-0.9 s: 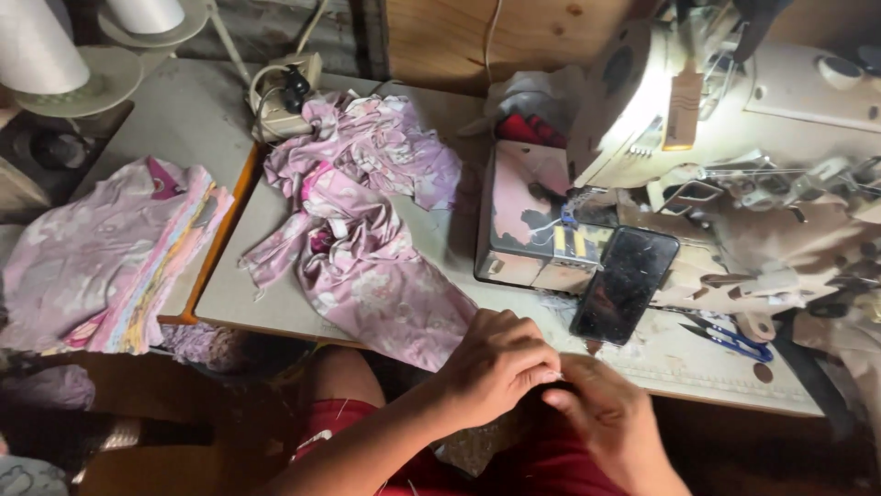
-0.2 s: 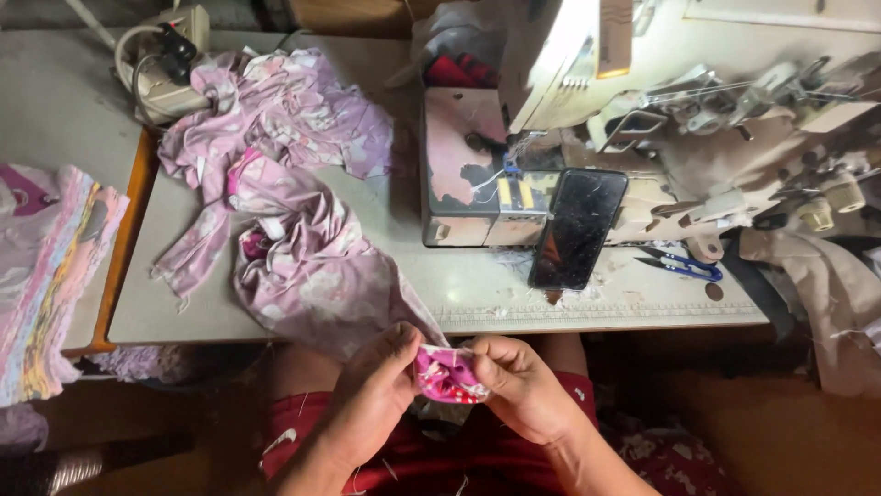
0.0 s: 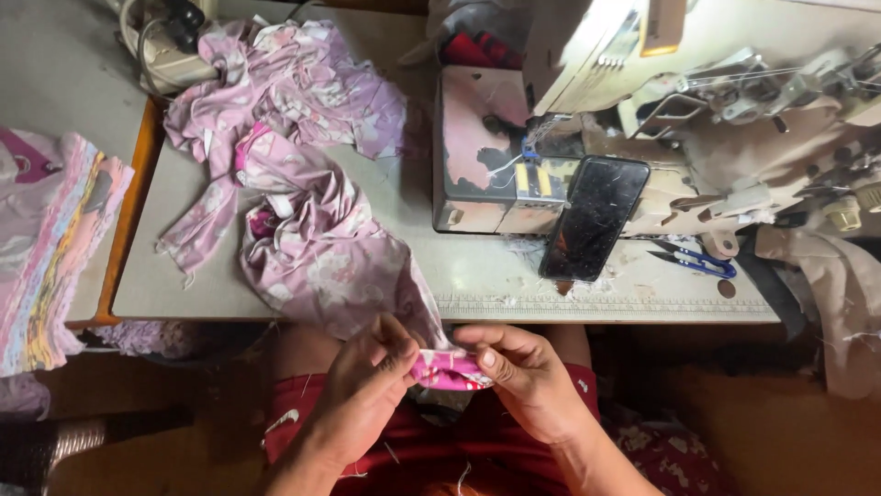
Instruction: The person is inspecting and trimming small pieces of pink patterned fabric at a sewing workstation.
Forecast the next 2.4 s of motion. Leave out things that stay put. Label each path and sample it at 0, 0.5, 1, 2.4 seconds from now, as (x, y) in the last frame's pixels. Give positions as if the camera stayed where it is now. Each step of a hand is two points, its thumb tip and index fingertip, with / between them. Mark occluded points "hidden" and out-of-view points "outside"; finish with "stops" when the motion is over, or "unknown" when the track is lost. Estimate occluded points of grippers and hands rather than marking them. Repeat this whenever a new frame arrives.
pink floral garment with magenta trim: (340, 266) (331, 268) (326, 261) (356, 172)
left hand: (411, 347)/(405, 349) (425, 373)/(434, 357) (423, 380)/(428, 355) (484, 119)/(481, 130)
right hand: (480, 356)/(460, 341) (473, 385)/(459, 368) (446, 406)/(448, 368) (502, 198)/(495, 244)

